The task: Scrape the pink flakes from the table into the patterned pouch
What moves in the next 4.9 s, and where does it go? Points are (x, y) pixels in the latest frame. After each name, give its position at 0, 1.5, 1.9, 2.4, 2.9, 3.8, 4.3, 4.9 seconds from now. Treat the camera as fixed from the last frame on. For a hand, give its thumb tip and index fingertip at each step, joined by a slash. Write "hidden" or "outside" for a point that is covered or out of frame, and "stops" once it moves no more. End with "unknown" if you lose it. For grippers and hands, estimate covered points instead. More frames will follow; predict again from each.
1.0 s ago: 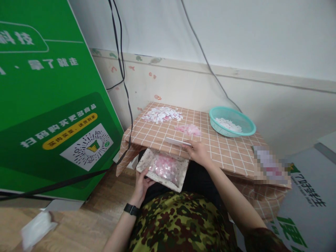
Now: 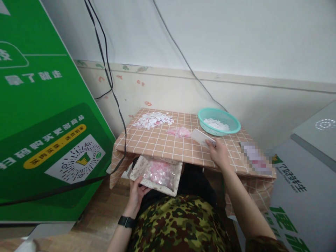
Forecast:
white scraper card: (202, 139) (195, 140) (187, 143) (192, 148) (189, 150) (174, 158) (198, 140) (194, 137)
right hand: (208, 140)/(208, 141) (200, 141)/(201, 145) (194, 146)/(194, 147) (197, 150)/(197, 154) (193, 154)/(193, 157) (180, 160)/(178, 161) (203, 142)/(204, 144) (199, 138)/(202, 143)

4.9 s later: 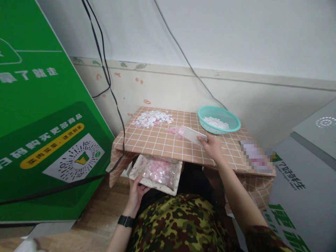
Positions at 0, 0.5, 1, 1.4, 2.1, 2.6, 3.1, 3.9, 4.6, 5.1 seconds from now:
white scraper card: (194, 136) (188, 139) (184, 135) (189, 136) (186, 143) (177, 147) (186, 140) (183, 136) (183, 135) (181, 134)
right hand: (199, 136)/(202, 142) (194, 138)/(195, 142) (190, 135)/(191, 137) (194, 137)/(195, 141) (189, 143)/(191, 147) (183, 150)/(181, 152) (190, 144)/(190, 146) (187, 137)/(187, 137) stops

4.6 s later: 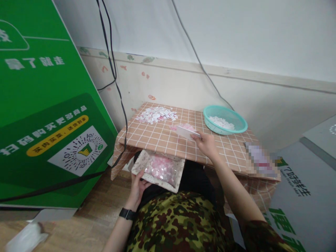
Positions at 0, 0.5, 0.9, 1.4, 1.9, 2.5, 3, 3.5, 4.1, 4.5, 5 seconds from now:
white scraper card: (187, 133) (185, 132) (186, 132) (189, 139) (189, 141) (177, 135) (176, 138) (178, 137) (178, 141) (173, 144) (175, 142)
right hand: (193, 135)/(192, 135) (193, 134)/(191, 134) (192, 135)/(190, 135) (194, 140)/(194, 142) (191, 145)/(190, 150) (181, 138)/(179, 138) (181, 142)/(179, 142) (183, 141)/(181, 141) (183, 143)/(182, 145) (178, 147)/(175, 147) (181, 146)/(177, 143)

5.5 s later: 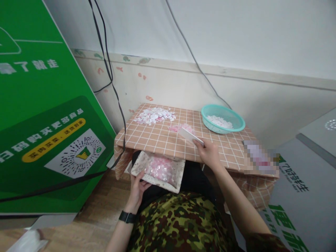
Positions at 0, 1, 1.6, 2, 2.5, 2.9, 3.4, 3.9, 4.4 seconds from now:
white scraper card: (190, 136) (203, 131) (194, 130) (186, 127) (190, 128) (185, 125) (186, 128) (186, 131) (184, 129)
right hand: (195, 141)/(193, 140) (208, 132)/(208, 138) (198, 130)/(198, 134) (191, 124)/(192, 129) (196, 125)/(196, 130) (190, 121)/(192, 127) (192, 123)/(192, 126) (191, 125)/(191, 128) (188, 125)/(187, 128)

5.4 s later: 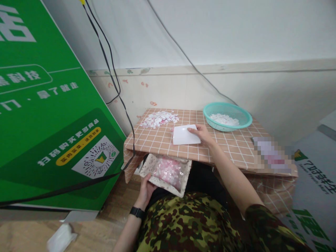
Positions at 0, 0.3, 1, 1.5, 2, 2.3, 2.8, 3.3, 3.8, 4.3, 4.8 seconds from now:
white scraper card: (186, 135) (184, 131) (185, 131) (184, 133) (194, 137) (193, 138) (187, 139) (191, 137) (193, 140) (189, 141) (194, 143)
right hand: (187, 129)/(188, 131) (187, 128)/(187, 130) (188, 128)/(188, 129) (187, 131)/(188, 133) (199, 135)/(202, 141) (197, 137)/(199, 142) (192, 140)/(192, 140) (196, 138)/(198, 142) (197, 140)/(198, 143) (193, 140)/(194, 142) (198, 142)/(206, 150)

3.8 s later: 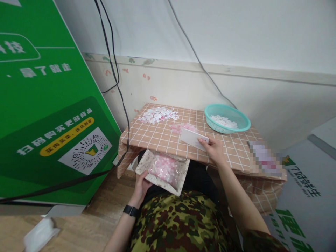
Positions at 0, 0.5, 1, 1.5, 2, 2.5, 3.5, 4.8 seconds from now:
right hand: (198, 139)/(198, 143) (195, 139)/(195, 141) (201, 142)/(206, 150) (196, 138)/(197, 142) (196, 137)/(197, 142) (195, 134)/(196, 138) (193, 137)/(194, 141) (197, 138)/(198, 144)

